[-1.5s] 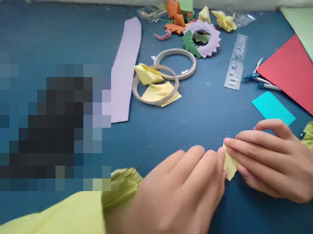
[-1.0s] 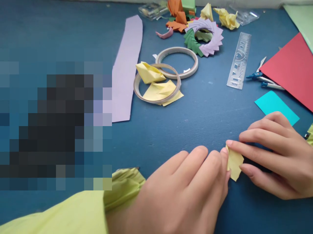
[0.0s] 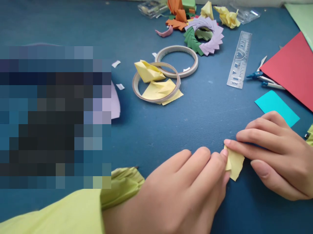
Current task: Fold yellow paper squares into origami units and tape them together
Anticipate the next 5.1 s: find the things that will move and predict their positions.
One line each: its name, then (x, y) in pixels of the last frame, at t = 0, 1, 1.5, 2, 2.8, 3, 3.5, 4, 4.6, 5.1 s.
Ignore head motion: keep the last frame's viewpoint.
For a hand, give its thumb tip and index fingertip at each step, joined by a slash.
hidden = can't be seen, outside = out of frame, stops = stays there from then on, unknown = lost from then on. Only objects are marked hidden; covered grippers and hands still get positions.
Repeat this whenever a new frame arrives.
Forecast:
small yellow origami paper: (234, 163) (235, 165) (232, 159) (234, 157) (233, 154) (233, 159) (235, 167) (236, 171) (236, 163) (237, 165)
left hand: (228, 178)/(228, 163) (227, 188)/(230, 169) (230, 182)/(217, 190) (222, 160)/(217, 172) (242, 148)/(230, 175) (240, 156)/(229, 182) (246, 160)/(242, 182) (240, 163)/(251, 182) (239, 159)/(237, 180) (239, 158)/(234, 190)
right hand: (253, 167)/(232, 150) (252, 161)/(231, 149) (243, 161)/(234, 148) (248, 159)/(251, 168) (251, 163)/(241, 147) (253, 160)/(243, 152) (257, 163)/(251, 165) (264, 171)/(252, 174) (251, 165)/(250, 165) (253, 165)/(246, 164)

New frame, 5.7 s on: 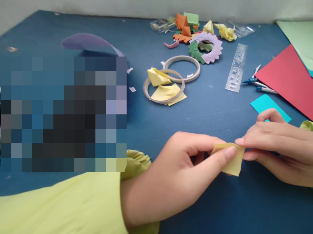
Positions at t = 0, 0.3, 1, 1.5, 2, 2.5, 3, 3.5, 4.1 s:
small yellow origami paper: (231, 159) (231, 161) (230, 163) (228, 166) (227, 164) (231, 166) (231, 167) (232, 166) (230, 155)
left hand: (235, 151)/(227, 179) (235, 151)/(226, 184) (232, 156)/(226, 187) (232, 155)/(234, 173) (232, 153)/(233, 171) (236, 157)/(239, 175) (226, 155)/(245, 171) (229, 158)/(243, 174) (220, 146)/(218, 171)
right hand: (249, 154)/(239, 149) (249, 151)/(238, 152) (255, 157)/(241, 159) (252, 153)/(243, 160) (248, 151)/(241, 157) (253, 154)/(239, 157) (258, 154)/(246, 162) (254, 156)/(244, 164) (247, 155)/(242, 157)

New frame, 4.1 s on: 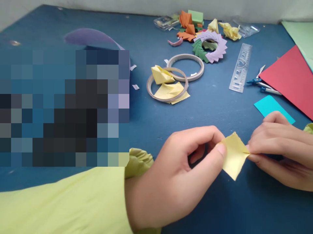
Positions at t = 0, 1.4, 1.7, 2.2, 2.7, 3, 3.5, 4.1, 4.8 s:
small yellow origami paper: (234, 155) (240, 168) (236, 150) (232, 159) (232, 170) (232, 172) (234, 172) stops
left hand: (224, 146)/(222, 171) (230, 162)/(222, 179) (231, 144)/(232, 163) (233, 148)/(218, 173) (235, 153)/(215, 179) (236, 157)/(221, 183) (236, 160)/(232, 186) (237, 159)/(240, 180) (232, 157)/(239, 171)
right hand: (250, 156)/(246, 158) (239, 154)/(245, 163) (245, 143)/(243, 149) (244, 163)/(230, 139) (248, 167)/(237, 156) (248, 166)/(242, 165) (249, 166)/(244, 165) (248, 164)/(243, 165) (251, 161)/(244, 166)

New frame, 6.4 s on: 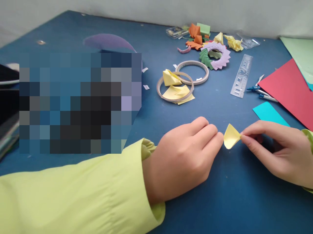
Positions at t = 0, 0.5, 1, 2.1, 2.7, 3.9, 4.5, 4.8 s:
small yellow origami paper: (231, 136) (230, 141) (229, 145) (228, 144) (229, 145) (229, 145) (229, 149) (228, 149)
left hand: (216, 143)/(217, 146) (220, 144)/(219, 146) (222, 143)/(223, 146) (223, 140)/(224, 147) (223, 143)/(224, 147) (223, 144)/(230, 150) (226, 145)/(231, 152) (226, 146)/(230, 153)
right hand: (246, 139)/(243, 142) (244, 150)/(238, 145) (240, 147)/(234, 147) (241, 145)/(232, 141) (239, 147)/(234, 146) (235, 146)/(234, 149) (236, 148)/(232, 151) (235, 151)/(234, 154)

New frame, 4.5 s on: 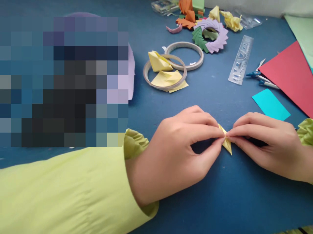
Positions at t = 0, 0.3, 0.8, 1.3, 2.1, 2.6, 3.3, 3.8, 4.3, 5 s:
left hand: (223, 135)/(228, 142) (223, 136)/(227, 143) (219, 136)/(222, 144) (226, 137)/(224, 144) (221, 136)/(219, 140) (223, 137)/(221, 141) (213, 161)/(218, 153) (214, 171)/(222, 164) (220, 173)/(220, 176) (216, 160)/(220, 156)

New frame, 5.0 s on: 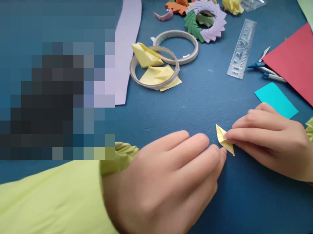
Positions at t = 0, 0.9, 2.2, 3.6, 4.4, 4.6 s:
left hand: (215, 168)/(220, 160) (221, 189)/(223, 183) (220, 180)/(222, 174) (225, 180)/(230, 163) (220, 171)/(222, 165) (219, 165)/(219, 166)
right hand: (235, 138)/(230, 144) (244, 154)/(241, 158) (245, 173)/(239, 168) (237, 142)/(237, 145) stops

